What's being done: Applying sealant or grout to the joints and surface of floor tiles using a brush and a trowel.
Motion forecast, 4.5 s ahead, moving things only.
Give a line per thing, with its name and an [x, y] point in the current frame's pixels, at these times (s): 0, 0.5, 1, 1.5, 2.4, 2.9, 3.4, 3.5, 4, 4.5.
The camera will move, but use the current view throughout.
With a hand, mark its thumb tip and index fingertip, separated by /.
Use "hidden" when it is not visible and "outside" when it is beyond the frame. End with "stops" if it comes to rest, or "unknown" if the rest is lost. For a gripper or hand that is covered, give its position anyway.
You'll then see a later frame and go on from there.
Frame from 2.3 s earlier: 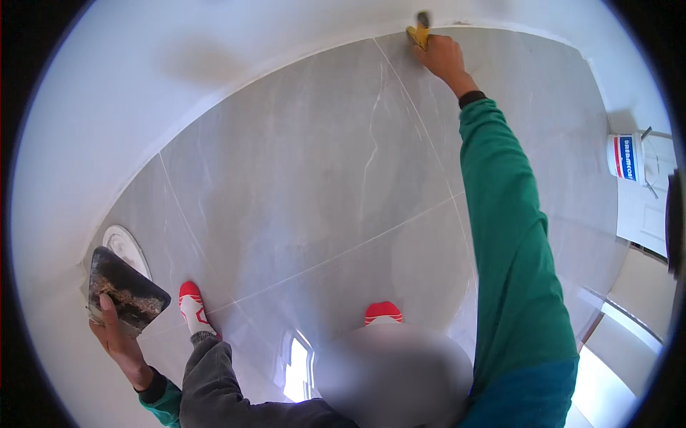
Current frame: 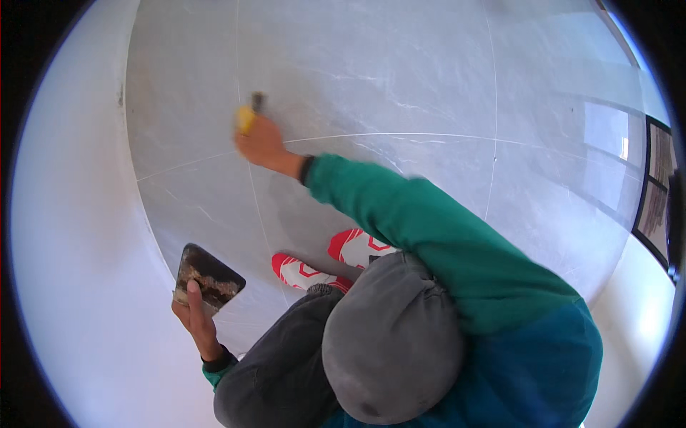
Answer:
yellow-handled paintbrush: [248, 116] [559, 235] [534, 216] [373, 189] [515, 291] [528, 213] [508, 188] [496, 145] [568, 274] [475, 70]
dark metal scraper trowel: [206, 280] [197, 284] [180, 261] [165, 223] [158, 121] [223, 30] [226, 34] [251, 40] [183, 90] [309, 6]
left hand: [190, 283]/[196, 272] [179, 282]/[181, 270] [163, 264]/[158, 238] [150, 231]/[147, 207] [181, 91]/[173, 83] [241, 11]/[210, 3] [232, 20]/[203, 35] [253, 31]/[225, 41] [193, 76]/[184, 77] outside
right hand: [256, 135]/[260, 124] [551, 220]/[552, 220] [519, 219]/[521, 212] [374, 205]/[382, 196] [512, 280]/[510, 284] [522, 217]/[521, 212] [505, 197]/[508, 198] [493, 159]/[499, 155] [567, 264]/[563, 271] [486, 91]/[488, 82]

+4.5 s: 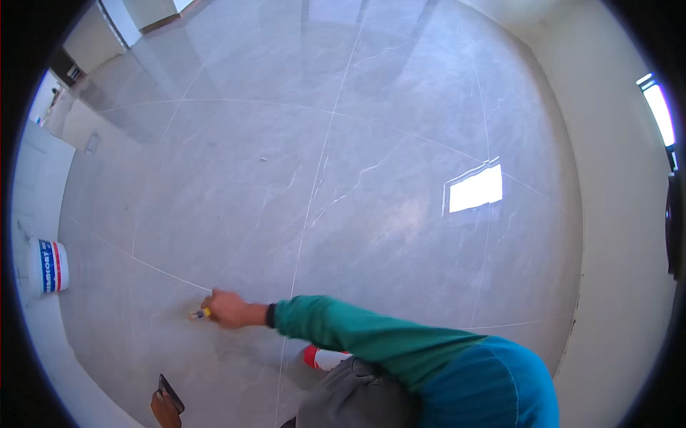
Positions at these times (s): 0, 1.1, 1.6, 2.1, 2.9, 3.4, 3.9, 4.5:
yellow-handled paintbrush: [204, 312] [398, 162] [210, 343] [253, 265] [157, 343] [184, 308] [230, 259] [413, 179]
dark metal scraper trowel: [170, 395] [164, 390] [158, 383] [181, 380] [232, 356] [214, 378] [169, 425] [173, 401]
left hand: [163, 395]/[158, 394] [159, 387]/[162, 392] [153, 383]/[156, 385] [175, 380]/[179, 381] [239, 360]/[225, 350] [214, 385]/[208, 381] outside [175, 404]/[165, 396]
right hand: [221, 300]/[215, 294] [390, 179]/[394, 180] [223, 347]/[221, 338] [250, 278]/[244, 265] [165, 349]/[167, 339] [186, 321]/[195, 308] [226, 274]/[236, 272] [402, 181]/[414, 183]

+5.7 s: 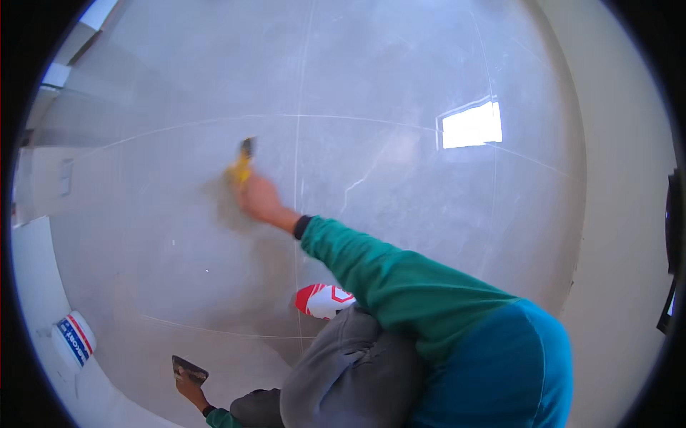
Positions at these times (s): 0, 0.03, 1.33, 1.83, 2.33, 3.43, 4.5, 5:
yellow-handled paintbrush: [242, 168] [222, 181] [330, 54] [205, 149] [195, 212] [254, 178] [218, 375] [206, 205]
dark metal scraper trowel: [190, 371] [190, 371] outside outside outside [272, 406] [273, 399] [256, 405]
left hand: [180, 377]/[185, 378] [181, 371]/[186, 372] outside outside outside [271, 413]/[273, 407] [276, 407]/[280, 403] [261, 408]/[259, 408]
right hand: [245, 183]/[251, 176] [221, 202]/[227, 191] [329, 70]/[330, 64] [207, 158]/[215, 148] [202, 230]/[205, 226] [257, 194]/[259, 182] [232, 381]/[233, 372] [208, 219]/[216, 205]

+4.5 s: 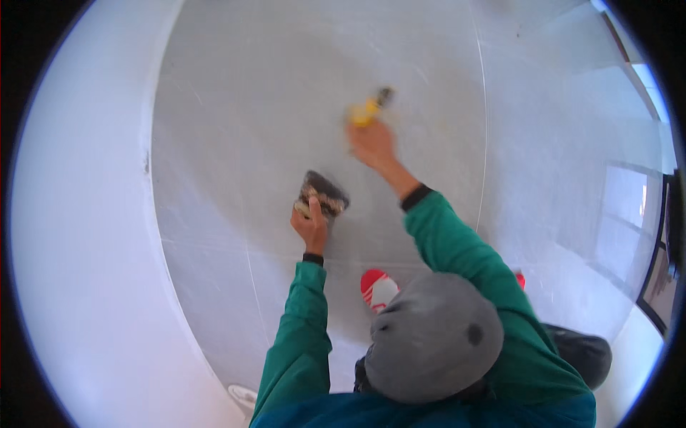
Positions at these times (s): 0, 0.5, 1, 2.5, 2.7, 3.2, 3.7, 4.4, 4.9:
yellow-handled paintbrush: [367, 111] [565, 186] [370, 102] [609, 277] [539, 198] [606, 293] [546, 211] [552, 197] [512, 167]
dark metal scraper trowel: [320, 197] [281, 156] [326, 183] [265, 262] [299, 254] [303, 265] [322, 277] [285, 313] [263, 333]
left hand: [306, 202]/[307, 207] [276, 165]/[273, 160] [325, 185]/[320, 184] [263, 249]/[246, 253] [305, 237]/[280, 243] [307, 250]/[284, 250] [331, 264]/[307, 268] [284, 307]/[267, 306] [264, 337]/[244, 323]
right hand: [357, 133]/[367, 138] [557, 184]/[556, 188] [369, 118]/[374, 118] [604, 270]/[602, 277] [538, 216]/[541, 212] [602, 282]/[601, 286] [547, 226]/[546, 219] [553, 212]/[560, 203] [521, 185]/[521, 183]

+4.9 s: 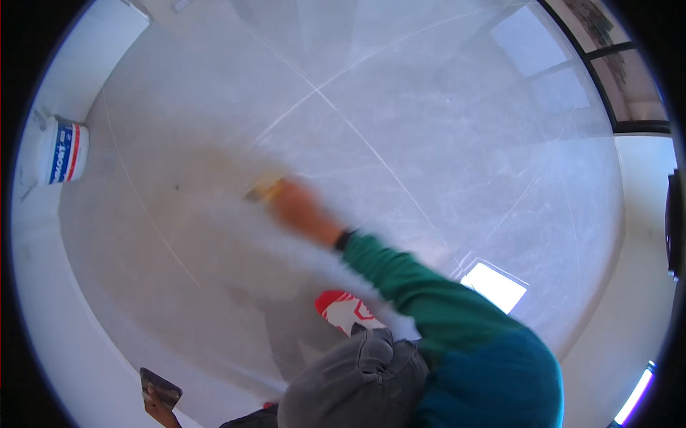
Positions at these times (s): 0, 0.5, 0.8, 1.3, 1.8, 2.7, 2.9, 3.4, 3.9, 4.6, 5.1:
yellow-handled paintbrush: [267, 189] [544, 140] [496, 74] [162, 260] [395, 95] [353, 121] [245, 203] [201, 224] [188, 306] [201, 339] [218, 357]
dark metal scraper trowel: [160, 391] [159, 398] [159, 403] [199, 406] outside [197, 404] [191, 405] [212, 403] [243, 417] outside outside
left hand: [152, 390]/[155, 389] [166, 389]/[168, 387] [154, 413]/[164, 415] [198, 415]/[197, 414] outside [190, 408]/[197, 403] [184, 410]/[192, 407] [208, 406]/[217, 410] [240, 419]/[248, 423] outside outside
right hand: [291, 193]/[294, 190] [536, 141]/[540, 143] [484, 82]/[487, 85] [179, 254]/[177, 249] [381, 102]/[394, 100] [346, 134]/[352, 120] [245, 222]/[247, 217] [193, 251]/[181, 237] [195, 315]/[183, 306] [201, 333]/[194, 335] [220, 352]/[215, 350]

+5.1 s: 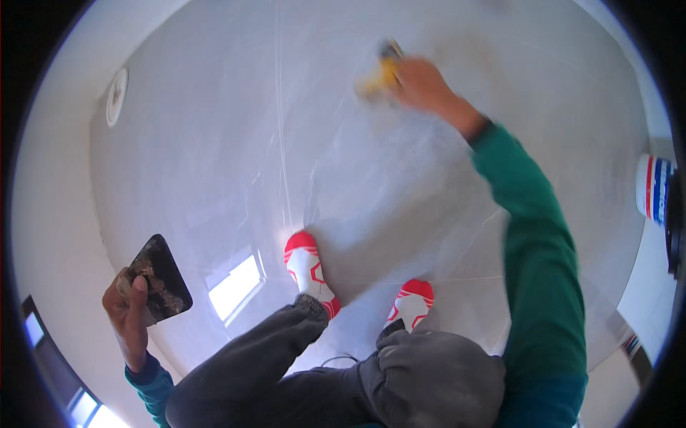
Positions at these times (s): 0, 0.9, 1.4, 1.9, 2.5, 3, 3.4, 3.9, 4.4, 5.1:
yellow-handled paintbrush: [382, 75] [520, 339] [541, 298] [504, 62] [508, 379] [587, 152] [518, 375] [589, 186] [575, 214] [562, 262]
dark metal scraper trowel: [155, 281] [254, 169] [271, 170] [231, 188] [243, 161] [358, 128] [237, 139] [311, 108] [293, 107] [251, 132]
left hand: [138, 278]/[147, 285] [246, 150]/[236, 150] [267, 152]/[245, 166] [214, 173]/[198, 186] [247, 133]/[251, 133] [374, 114]/[341, 111] [241, 122]/[240, 118] [317, 84]/[299, 96] [302, 86]/[281, 98] [253, 115]/[246, 123]
right hand: [388, 89]/[396, 80] [515, 322]/[510, 328] [536, 289]/[551, 283] [489, 69]/[511, 76] [509, 375]/[505, 379] [576, 159]/[570, 163] [525, 367]/[515, 369] [576, 181]/[573, 180] [571, 215]/[562, 221] [572, 260]/[572, 260]

